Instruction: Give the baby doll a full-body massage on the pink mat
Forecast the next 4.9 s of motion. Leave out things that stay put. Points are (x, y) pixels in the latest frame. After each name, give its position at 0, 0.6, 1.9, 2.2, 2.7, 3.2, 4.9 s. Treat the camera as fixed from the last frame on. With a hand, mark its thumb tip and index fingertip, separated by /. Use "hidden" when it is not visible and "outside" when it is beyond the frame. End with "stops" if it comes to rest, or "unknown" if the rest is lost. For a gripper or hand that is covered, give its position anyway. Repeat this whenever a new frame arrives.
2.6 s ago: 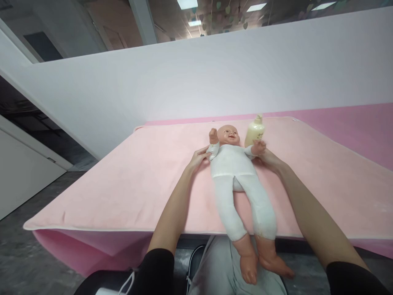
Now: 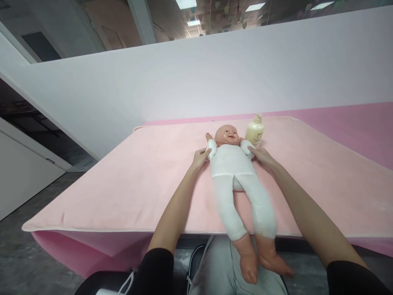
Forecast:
left hand: (212, 149)/(214, 150) (209, 158)/(209, 155) (213, 150)/(213, 146) stops
right hand: (246, 147)/(245, 150) (249, 157)/(246, 152) (245, 149)/(243, 149) (245, 149)/(243, 149) (245, 149)/(243, 149) (245, 149)/(243, 150) (253, 148)/(247, 141)

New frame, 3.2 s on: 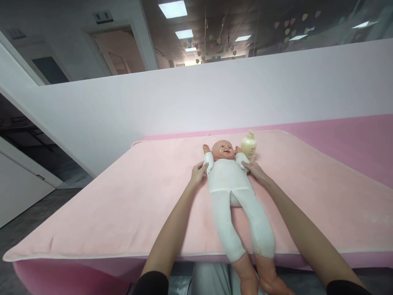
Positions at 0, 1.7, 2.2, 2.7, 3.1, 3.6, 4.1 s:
left hand: (208, 164)/(211, 164) (208, 163)/(209, 168) (208, 162)/(207, 169) (208, 173)/(209, 167) (208, 172)/(208, 167) (209, 164)/(209, 168) (207, 161)/(206, 169)
right hand: (241, 163)/(239, 164) (249, 162)/(243, 155) (241, 161)/(239, 161) (243, 168)/(241, 163) (244, 167)/(242, 163) (242, 165)/(240, 162) (240, 162)/(239, 161)

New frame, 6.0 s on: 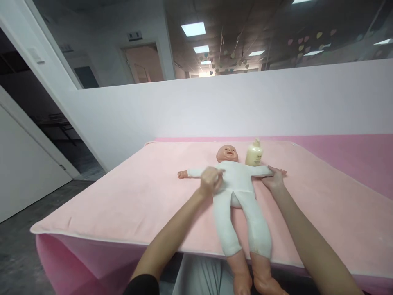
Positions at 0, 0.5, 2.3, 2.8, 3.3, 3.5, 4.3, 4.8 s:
left hand: (220, 174)/(222, 172) (222, 235)/(226, 241) (231, 195)/(228, 196) (242, 288)/(245, 265) (232, 214)/(228, 195) (227, 185)/(222, 178) unknown
right hand: (266, 166)/(266, 166) (265, 166)/(269, 170) (240, 172)/(235, 164) (262, 167)/(271, 163) (251, 170)/(251, 162) (244, 178)/(236, 169) (267, 168)/(280, 166) (243, 176)/(236, 165)

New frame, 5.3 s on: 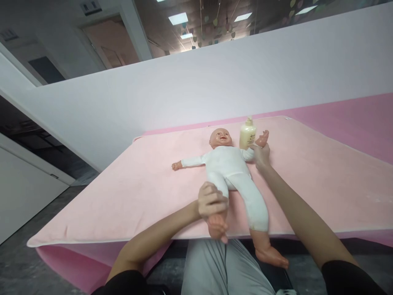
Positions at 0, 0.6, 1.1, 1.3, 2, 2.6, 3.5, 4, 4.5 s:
left hand: (232, 222)/(225, 206) (221, 194)/(218, 173) (225, 202)/(223, 180) (229, 213)/(226, 202) (225, 187)/(223, 174) (231, 214)/(230, 214) (215, 178)/(211, 158) (227, 218)/(226, 219) unknown
right hand: (251, 145)/(258, 139) (244, 148)/(245, 134) (241, 149)/(242, 139) (246, 147)/(249, 141) (240, 154)/(235, 142) (257, 142)/(262, 138) (237, 159)/(227, 148) (250, 146)/(255, 140) (261, 145)/(274, 138)

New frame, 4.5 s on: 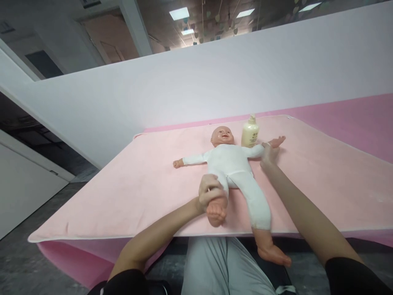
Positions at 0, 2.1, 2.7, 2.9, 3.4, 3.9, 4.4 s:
right hand: (263, 143)/(276, 137) (241, 155)/(233, 143) (258, 147)/(266, 142) (260, 147)/(268, 143) (258, 144)/(267, 136) (243, 151)/(240, 140) (256, 145)/(263, 140)

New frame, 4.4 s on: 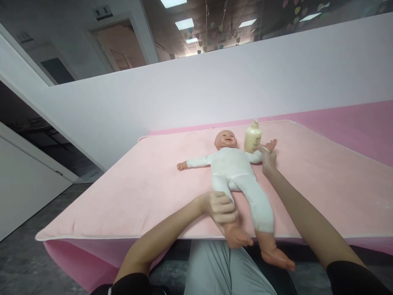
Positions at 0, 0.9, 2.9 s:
left hand: (237, 219)/(234, 212) (227, 182)/(222, 160) (220, 179)/(212, 158)
right hand: (259, 149)/(266, 144) (243, 159)/(234, 152) (245, 158)/(238, 151)

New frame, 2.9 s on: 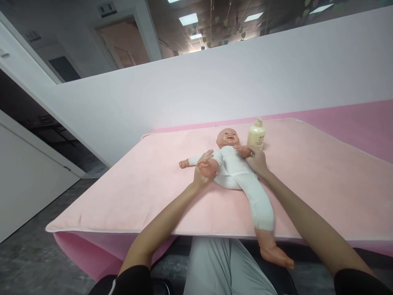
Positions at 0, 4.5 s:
left hand: (221, 177)/(214, 156) (230, 198)/(232, 201)
right hand: (247, 157)/(240, 150) (265, 145)/(270, 140)

